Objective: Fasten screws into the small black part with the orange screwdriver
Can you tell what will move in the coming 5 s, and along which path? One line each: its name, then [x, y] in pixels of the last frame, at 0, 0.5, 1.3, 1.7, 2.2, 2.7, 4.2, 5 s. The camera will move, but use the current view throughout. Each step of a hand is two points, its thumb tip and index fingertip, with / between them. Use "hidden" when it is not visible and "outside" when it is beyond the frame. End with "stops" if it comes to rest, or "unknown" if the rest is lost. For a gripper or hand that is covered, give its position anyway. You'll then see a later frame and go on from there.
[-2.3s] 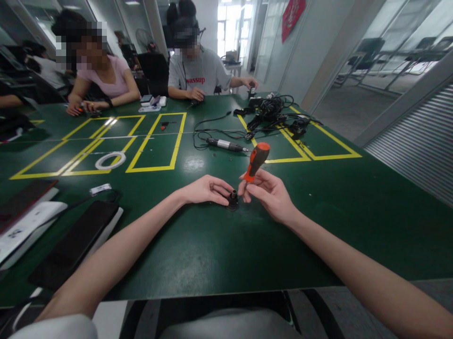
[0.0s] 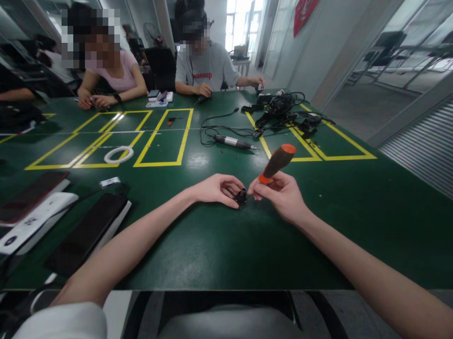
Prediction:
orange and black screwdriver: [272, 169] [274, 173] [265, 167] [267, 167] [265, 169] [265, 168] [267, 170] [274, 178]
left hand: [238, 211]/[244, 191] [238, 207]/[244, 195] [245, 209]/[239, 199] stops

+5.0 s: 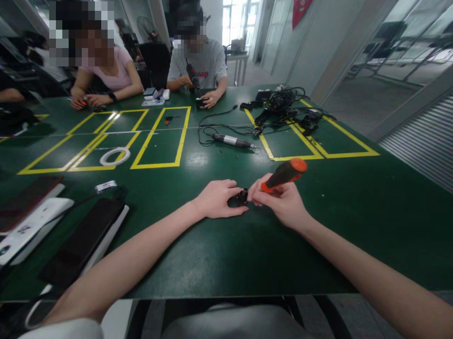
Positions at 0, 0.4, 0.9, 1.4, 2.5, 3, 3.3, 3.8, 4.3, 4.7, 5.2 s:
orange and black screwdriver: [276, 180] [271, 167] [268, 163] [272, 175] [272, 174] [275, 172] [270, 170] [267, 168] [272, 170] [268, 172] [269, 173]
left hand: [247, 210]/[237, 200] [247, 210]/[238, 199] [244, 209]/[249, 186] [238, 212]/[241, 196] [236, 208]/[241, 194] [235, 208]/[243, 194] [236, 209]/[241, 197] [237, 209]/[241, 197] [235, 210]/[242, 196] [236, 212]/[245, 194] [237, 212]/[245, 194]
right hand: [250, 195]/[257, 197] [256, 188]/[250, 182] [258, 182]/[251, 180] [252, 190]/[257, 187] [252, 189]/[254, 191] [252, 188]/[255, 191] [257, 187]/[250, 186] [256, 188]/[250, 185] [258, 188]/[251, 185] [252, 190]/[250, 190] [251, 191]/[252, 190]

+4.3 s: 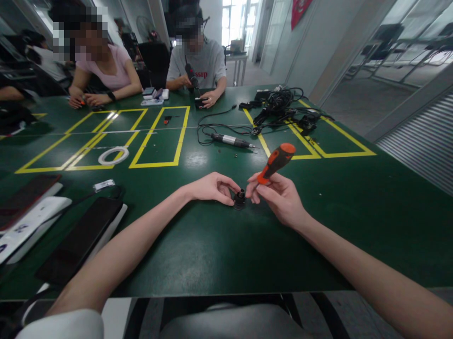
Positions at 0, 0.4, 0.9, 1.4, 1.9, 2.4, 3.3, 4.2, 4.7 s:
left hand: [234, 209]/[240, 195] [235, 211]/[243, 193] [235, 211]/[244, 194] [236, 211]/[244, 193] [236, 211]/[244, 194] [237, 210]/[244, 194] [240, 194]/[243, 194] [242, 188]/[242, 199] [239, 189]/[245, 199]

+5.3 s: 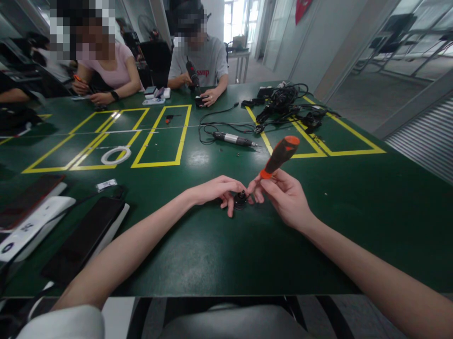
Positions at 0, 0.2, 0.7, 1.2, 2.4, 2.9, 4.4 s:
left hand: [245, 193]/[250, 202] [245, 191]/[249, 202] [245, 196]/[246, 193] [248, 192]/[247, 193] [244, 193]/[245, 193] [246, 192]/[247, 193] [240, 207]/[242, 193]
right hand: [260, 181]/[257, 183] [256, 186]/[256, 187] [258, 186]/[254, 179] [259, 186]/[254, 184] [258, 184]/[259, 185] [251, 187]/[258, 187] [255, 186]/[259, 188]

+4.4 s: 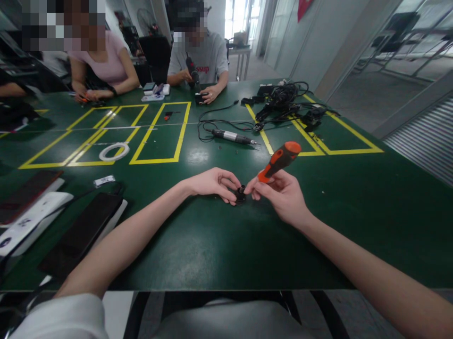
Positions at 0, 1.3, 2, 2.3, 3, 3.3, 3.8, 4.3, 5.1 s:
orange and black screwdriver: [273, 168] [266, 165] [271, 167] [266, 163] [267, 170] [263, 165] [269, 166] [265, 169] [270, 174]
right hand: [252, 183]/[257, 185] [256, 183]/[248, 184] [251, 186]/[256, 186] [255, 183]/[249, 185] [248, 190]/[252, 188] [254, 186]/[250, 183] [254, 187]/[251, 184] [252, 189]/[248, 185] [251, 189]/[253, 194]

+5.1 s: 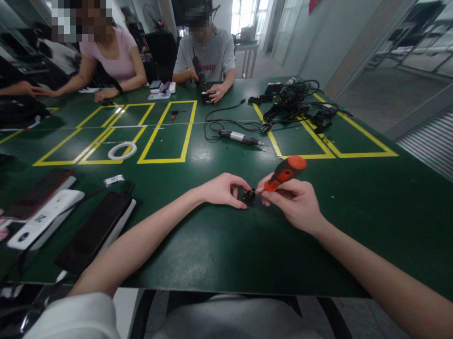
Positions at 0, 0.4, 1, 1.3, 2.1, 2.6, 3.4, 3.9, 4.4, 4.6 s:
orange and black screwdriver: [279, 178] [291, 176] [281, 190] [280, 181] [289, 180] [276, 181] [276, 167] [279, 168] [279, 170] [289, 183]
right hand: [259, 193]/[260, 198] [264, 189]/[271, 193] [260, 196]/[264, 195] [266, 190]/[262, 198] [264, 190]/[266, 199] [255, 193]/[261, 197] [265, 184]/[257, 183] [268, 183]/[260, 185] [268, 183]/[261, 190] [266, 188]/[266, 190]

